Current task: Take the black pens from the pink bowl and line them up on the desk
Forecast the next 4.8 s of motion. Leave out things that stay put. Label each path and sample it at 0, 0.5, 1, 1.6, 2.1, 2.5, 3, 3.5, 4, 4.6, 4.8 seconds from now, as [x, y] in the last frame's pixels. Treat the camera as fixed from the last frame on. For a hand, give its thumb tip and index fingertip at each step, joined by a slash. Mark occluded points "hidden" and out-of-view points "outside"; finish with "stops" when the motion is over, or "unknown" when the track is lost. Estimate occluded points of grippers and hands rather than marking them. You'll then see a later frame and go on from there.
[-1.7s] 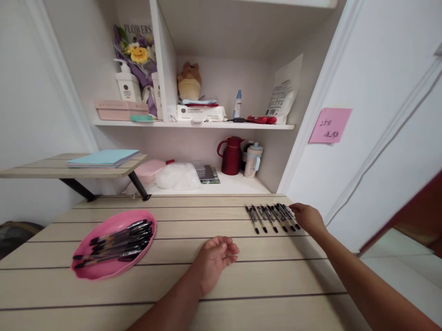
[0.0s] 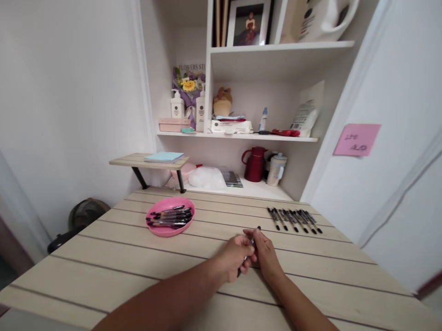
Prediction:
black gel pen: [249, 251] [253, 255] [257, 256] [255, 256] [255, 256] [256, 257] [254, 255] [253, 254] stops
clear and black pen cap: [256, 234] [261, 232] [265, 232] [270, 219] [267, 207] stops
left hand: [256, 247]/[251, 247] [263, 249]/[263, 247] [264, 253]/[267, 251] [261, 249]/[264, 245] [260, 249]/[264, 245] [261, 249]/[265, 246] [260, 248]/[264, 244] [259, 246]/[261, 245] [259, 244]/[261, 244] stops
right hand: [255, 231]/[245, 237] [262, 226]/[255, 240] [270, 224]/[260, 231] [270, 225]/[269, 225] [272, 215]/[271, 215] [271, 214]/[271, 213] [271, 208]/[272, 215] [258, 227]/[261, 233] [260, 225]/[256, 229] stops

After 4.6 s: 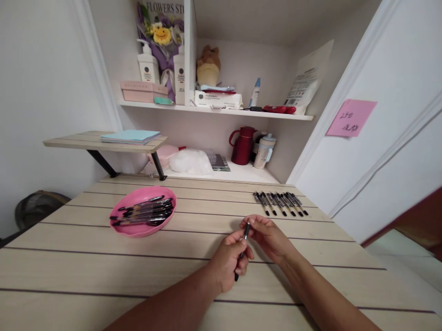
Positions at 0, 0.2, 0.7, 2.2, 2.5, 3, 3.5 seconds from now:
black gel pen: [242, 249] [242, 250] [243, 252] [243, 251] [244, 246] [250, 209] [253, 201]
left hand: [251, 240]/[252, 237] [250, 239]/[251, 238] [251, 242]/[252, 238] [251, 242]/[253, 237] [244, 235]/[245, 233] [240, 230]/[240, 223] [242, 232]/[243, 227]
right hand: [250, 222]/[249, 225] [251, 220]/[247, 222] [260, 213]/[257, 212] [266, 206]/[266, 207] [256, 238]/[259, 256] [256, 221]/[256, 227] [259, 210]/[260, 212]

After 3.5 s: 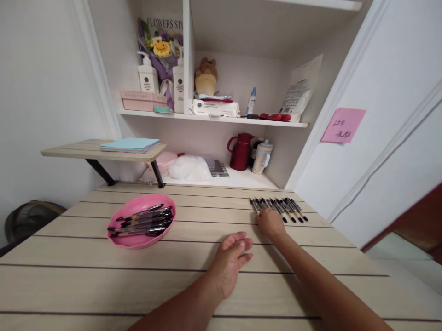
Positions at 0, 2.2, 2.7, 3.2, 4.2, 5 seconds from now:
clear and black pen cap: hidden hidden [240, 227] [244, 227] [250, 199] [247, 204]
left hand: [243, 241]/[245, 236] [161, 212]/[161, 208] [243, 237]/[240, 241] [244, 243]/[243, 245] [241, 241]/[243, 239] [240, 242]/[242, 241]
right hand: [260, 217]/[260, 219] [249, 265]/[251, 270] [238, 222]/[232, 233] unknown

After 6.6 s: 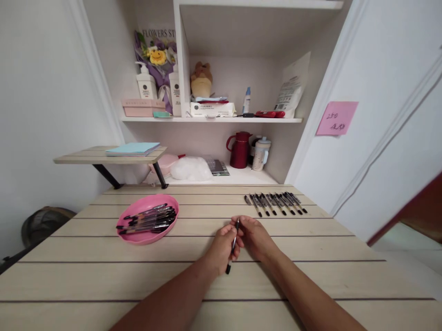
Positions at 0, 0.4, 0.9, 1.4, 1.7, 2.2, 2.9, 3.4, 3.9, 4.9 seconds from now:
black gel pen: [233, 246] [233, 246] [233, 246] [233, 247] [234, 246] [228, 240] [228, 238] [227, 237] [224, 228] [248, 207]
left hand: [238, 229]/[241, 234] [238, 227]/[241, 234] [238, 228]/[240, 235] [240, 229]/[242, 235] [239, 231]/[242, 236] [233, 223]/[237, 224] [235, 223]/[239, 224] [232, 221]/[233, 223] [222, 216]/[221, 216] [226, 217]/[228, 215]
right hand: [241, 217]/[236, 223] [241, 218]/[235, 225] [241, 220]/[237, 223] [245, 216]/[243, 217] [251, 214]/[254, 214] [256, 214]/[257, 213] [253, 208]/[253, 209] [249, 212]/[250, 216] [235, 243]/[236, 249] [253, 214]/[254, 216]

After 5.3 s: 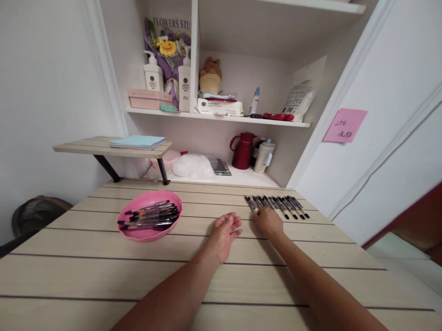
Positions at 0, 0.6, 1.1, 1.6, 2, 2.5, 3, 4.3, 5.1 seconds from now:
left hand: [233, 218]/[234, 215] [233, 217]/[234, 216] [233, 218]/[235, 216] [233, 218]/[235, 217] [233, 217]/[235, 217] [233, 218]/[235, 217] [235, 220]/[237, 219] [150, 225]/[152, 221] [231, 234]/[226, 228]
right hand: [258, 215]/[259, 218] [255, 206]/[259, 208] [256, 207]/[260, 210] [259, 210]/[260, 212] [257, 209]/[258, 212] [260, 208]/[263, 215] [248, 243]/[252, 250] [250, 243]/[252, 248] [247, 218]/[236, 227]

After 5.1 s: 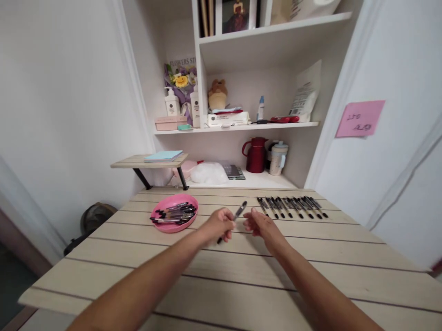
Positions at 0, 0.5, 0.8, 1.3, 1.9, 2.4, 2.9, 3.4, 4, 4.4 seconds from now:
black gel pen: [232, 222] [255, 232] [254, 236] [248, 237] stops
clear and black pen cap: [242, 208] [261, 220] [267, 218] [270, 196] [255, 200] stops
left hand: [238, 225]/[234, 221] [259, 237]/[261, 232] [258, 240]/[261, 231] [253, 235]/[256, 228] [252, 232]/[254, 227] [252, 232]/[254, 228] [252, 232]/[255, 228] [252, 232]/[255, 228] [252, 231]/[254, 228] [253, 231]/[250, 229]
right hand: [253, 212]/[245, 222] [257, 213]/[254, 224] [274, 206]/[269, 214] [268, 200]/[265, 203] [257, 202]/[258, 201] [261, 202]/[262, 204] [261, 205]/[260, 208] [262, 205]/[262, 208] [260, 203]/[259, 209] [252, 211]/[253, 222]

